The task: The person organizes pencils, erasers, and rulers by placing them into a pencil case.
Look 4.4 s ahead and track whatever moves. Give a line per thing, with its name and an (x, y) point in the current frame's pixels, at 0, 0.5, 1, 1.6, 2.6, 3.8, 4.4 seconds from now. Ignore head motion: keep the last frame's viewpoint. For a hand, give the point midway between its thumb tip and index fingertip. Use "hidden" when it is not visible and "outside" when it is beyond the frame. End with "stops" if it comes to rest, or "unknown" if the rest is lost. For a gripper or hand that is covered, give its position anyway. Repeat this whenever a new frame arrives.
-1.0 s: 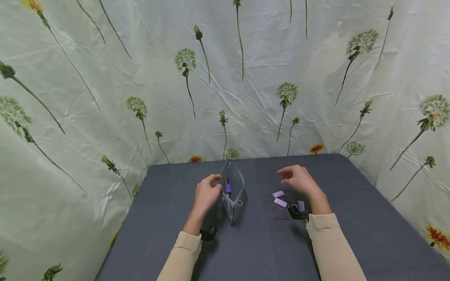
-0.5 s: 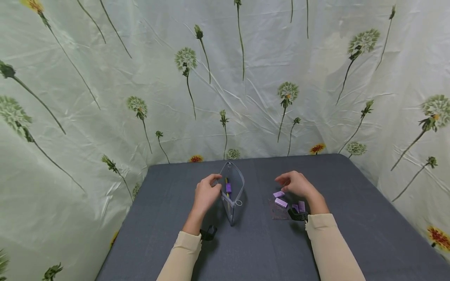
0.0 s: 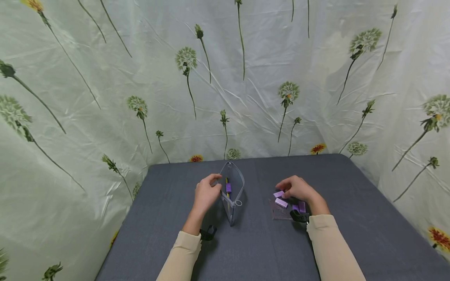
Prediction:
light purple eraser: (279, 194) (279, 194) (278, 189) (273, 186) (258, 184) (243, 179) (235, 180)
right hand: (279, 193) (277, 196) (276, 192) (271, 189) (254, 185) (241, 182) (230, 183)

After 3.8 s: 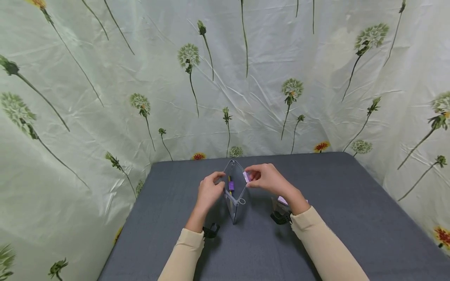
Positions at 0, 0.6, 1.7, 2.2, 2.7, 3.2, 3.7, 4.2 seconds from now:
light purple eraser: (246, 177) (238, 178) (234, 194) stops
right hand: (243, 180) (233, 181) (244, 178) (256, 185) (272, 195) (292, 204) (302, 207) (303, 209)

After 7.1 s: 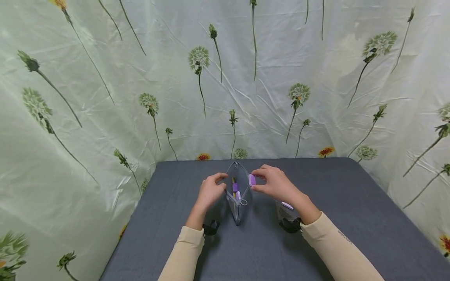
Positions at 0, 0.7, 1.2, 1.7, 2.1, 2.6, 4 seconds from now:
purple eraser: (252, 180) (235, 184) (234, 185) (234, 195) stops
right hand: (249, 183) (232, 188) (231, 188) (232, 183) (241, 179) (257, 184) (287, 205)

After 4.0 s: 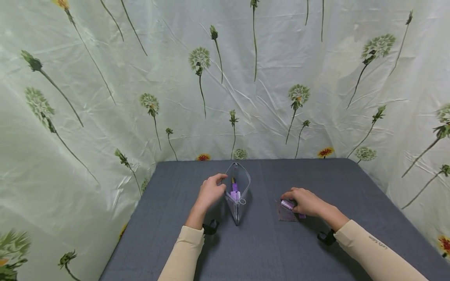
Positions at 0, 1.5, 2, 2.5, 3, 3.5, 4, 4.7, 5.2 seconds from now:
light purple eraser: (288, 205) (285, 203) (280, 200) (273, 192) (259, 187) (243, 182) (238, 189) (237, 196) (237, 196)
right hand: (286, 206) (284, 207) (279, 203) (271, 195) (256, 190) (240, 186) (235, 193) (235, 190) (243, 188)

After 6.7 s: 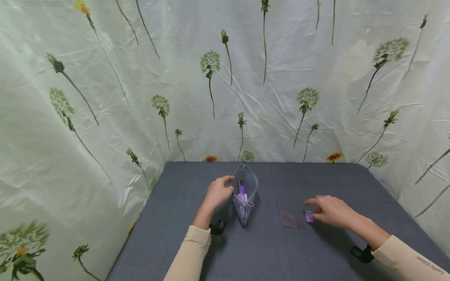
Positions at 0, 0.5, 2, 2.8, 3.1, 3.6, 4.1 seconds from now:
purple eraser: (309, 216) (309, 216) (308, 216) (295, 203) (286, 197) (269, 188) (254, 183)
right hand: (306, 213) (314, 219) (306, 220) (293, 207) (284, 200) (266, 192) (250, 186)

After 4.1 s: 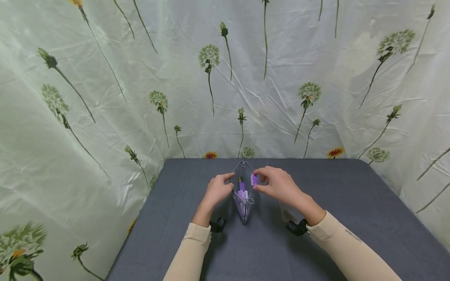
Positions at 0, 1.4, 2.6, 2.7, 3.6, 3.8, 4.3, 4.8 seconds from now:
purple eraser: (255, 180) (242, 193) hidden hidden hidden hidden hidden hidden
right hand: (251, 184) (258, 181) (282, 211) (283, 213) (286, 217) (286, 217) (288, 213) (291, 211)

